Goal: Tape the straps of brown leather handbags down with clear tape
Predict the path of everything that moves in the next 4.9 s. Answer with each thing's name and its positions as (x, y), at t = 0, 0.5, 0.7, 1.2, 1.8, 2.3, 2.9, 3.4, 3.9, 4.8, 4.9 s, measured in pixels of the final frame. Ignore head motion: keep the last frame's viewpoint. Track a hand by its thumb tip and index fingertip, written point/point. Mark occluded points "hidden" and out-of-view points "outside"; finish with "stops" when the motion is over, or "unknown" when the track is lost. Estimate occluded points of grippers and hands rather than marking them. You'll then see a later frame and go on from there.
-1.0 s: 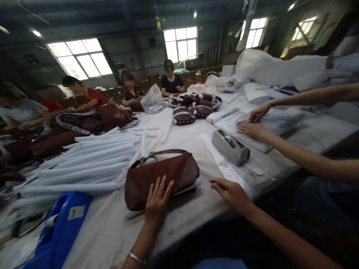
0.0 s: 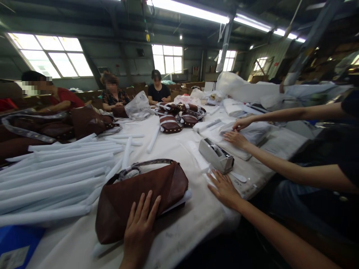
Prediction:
brown leather handbag: (141, 199) (141, 198) (143, 197) (140, 197) (138, 196) (134, 193) (149, 189) (154, 192) (152, 193) stops
clear plastic strip: hidden hidden hidden (207, 184) (200, 203) (196, 212) (178, 210) (179, 159) (176, 160) (172, 189) (172, 190)
left hand: (147, 221)/(159, 198) (147, 219)/(158, 198) (147, 218)/(159, 198) (145, 217)/(157, 196) (141, 219)/(152, 196) (134, 213)/(138, 191) (148, 210)/(158, 188) (157, 210)/(167, 195) (159, 208)/(167, 196) stops
right hand: (209, 186)/(208, 175) (200, 177)/(199, 168) (192, 166)/(192, 158) (198, 173)/(195, 166) (197, 202)/(194, 203) (175, 194)/(177, 176) (189, 162)/(187, 156) (165, 163)/(167, 162) (163, 164)/(166, 160) (177, 187)/(168, 187) (180, 194)/(168, 191)

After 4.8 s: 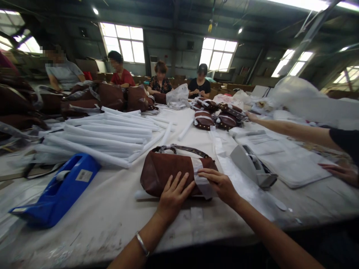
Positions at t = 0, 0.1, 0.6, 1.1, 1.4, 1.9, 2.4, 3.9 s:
left hand: (186, 191)/(195, 182) (186, 192)/(195, 184) (184, 194)/(198, 186) (190, 198)/(202, 192) (191, 199)/(202, 193) (188, 198)/(202, 192) (187, 197)/(201, 191) (195, 196)/(202, 189)
right hand: (206, 179)/(198, 175) (207, 186)/(197, 178) (206, 196)/(199, 190) (204, 172)/(204, 158) (198, 175)/(199, 162) (212, 223)/(207, 208) (208, 205)/(201, 205) (208, 226)/(198, 224)

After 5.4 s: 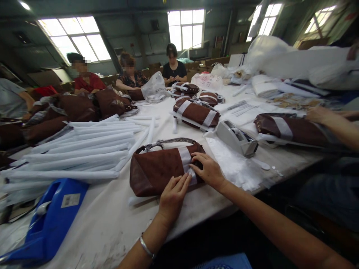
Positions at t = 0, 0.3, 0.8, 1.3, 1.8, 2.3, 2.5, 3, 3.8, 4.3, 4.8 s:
piece of clear tape: hidden hidden hidden (259, 139) (258, 157) (262, 159) (246, 167) (187, 172) hidden hidden hidden
left hand: (181, 187)/(190, 177) (180, 188)/(190, 177) (180, 188)/(190, 176) (180, 188)/(190, 176) (181, 187)/(189, 176) (181, 187)/(189, 176) (181, 188)/(189, 176) (183, 187)/(188, 178) (184, 187)/(189, 178) (149, 196)/(158, 182) (151, 198)/(159, 183)
right hand: (191, 165)/(191, 162) (244, 138)/(243, 133) (244, 135)/(247, 136) (260, 141)/(259, 139) (262, 151)/(258, 153) (265, 158)/(263, 156) (255, 169)/(245, 166) (188, 173)/(188, 171) (178, 164)/(174, 153) (180, 163)/(174, 153) (169, 159)/(168, 148)

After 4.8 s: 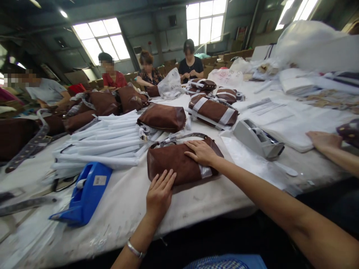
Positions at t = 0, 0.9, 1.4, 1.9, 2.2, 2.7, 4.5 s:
brown leather handbag: (184, 162) (182, 161) (184, 162) (177, 154) (177, 156) (176, 155) (196, 155)
clear plastic strip: (204, 167) (199, 155) (202, 153) (188, 144) (191, 145) (189, 144) (215, 148)
clear plastic strip: hidden hidden hidden hidden (241, 162) (227, 180) hidden
left hand: (168, 187)/(176, 174) (163, 188)/(171, 177) (172, 190)/(178, 179) (160, 181)/(160, 169) (162, 181)/(162, 169) (161, 180)/(160, 169) (177, 179)/(187, 170)
right hand: (185, 153)/(184, 143) (191, 172)/(180, 174) (190, 169)/(185, 170) (225, 168)/(220, 162) (237, 161)/(235, 162) (224, 199)/(222, 203) unknown

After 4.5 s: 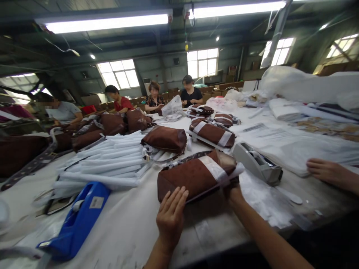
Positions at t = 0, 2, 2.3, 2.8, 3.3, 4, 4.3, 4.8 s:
brown leather handbag: (196, 176) (197, 188) (194, 188) (204, 190) (211, 190) (210, 190) (209, 185) (209, 190)
clear plastic strip: (214, 170) (217, 183) (221, 188) (225, 187) (229, 185) (229, 185) (230, 181) (222, 185)
clear plastic strip: hidden (174, 166) (171, 166) (171, 161) (191, 191) (194, 191) (193, 185) (191, 192)
left hand: (177, 201)/(187, 191) (190, 214)/(197, 207) (189, 214)/(197, 207) (198, 219)/(205, 211) (198, 224)/(203, 215) (194, 222)/(202, 209) (193, 212)/(199, 195) (192, 220)/(199, 210)

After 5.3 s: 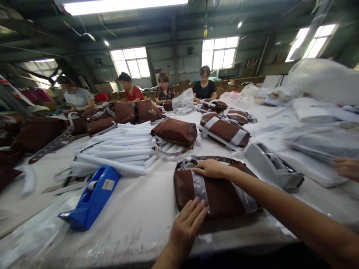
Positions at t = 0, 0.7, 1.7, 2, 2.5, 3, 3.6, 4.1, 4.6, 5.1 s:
clear plastic strip: (200, 191) (194, 191) (196, 187) (200, 191) (199, 192) (197, 186) (196, 183) (197, 185) (196, 184) (197, 190)
left hand: (199, 217)/(207, 209) (199, 218)/(206, 210) (197, 215)/(202, 206) (199, 217)/(202, 204) (198, 215)/(206, 205) (198, 215)/(205, 205) (204, 227)/(204, 209) (196, 219)/(201, 220) (202, 219)/(203, 204) (198, 217)/(205, 208)
right hand: (193, 170)/(195, 172) (189, 182)/(184, 174) (210, 208)/(208, 211) (219, 216)/(213, 218) (221, 233)/(216, 231) (212, 219)/(208, 205) (211, 211)/(201, 196) (220, 228)/(208, 209) (207, 212)/(200, 197) (223, 255)/(209, 246)

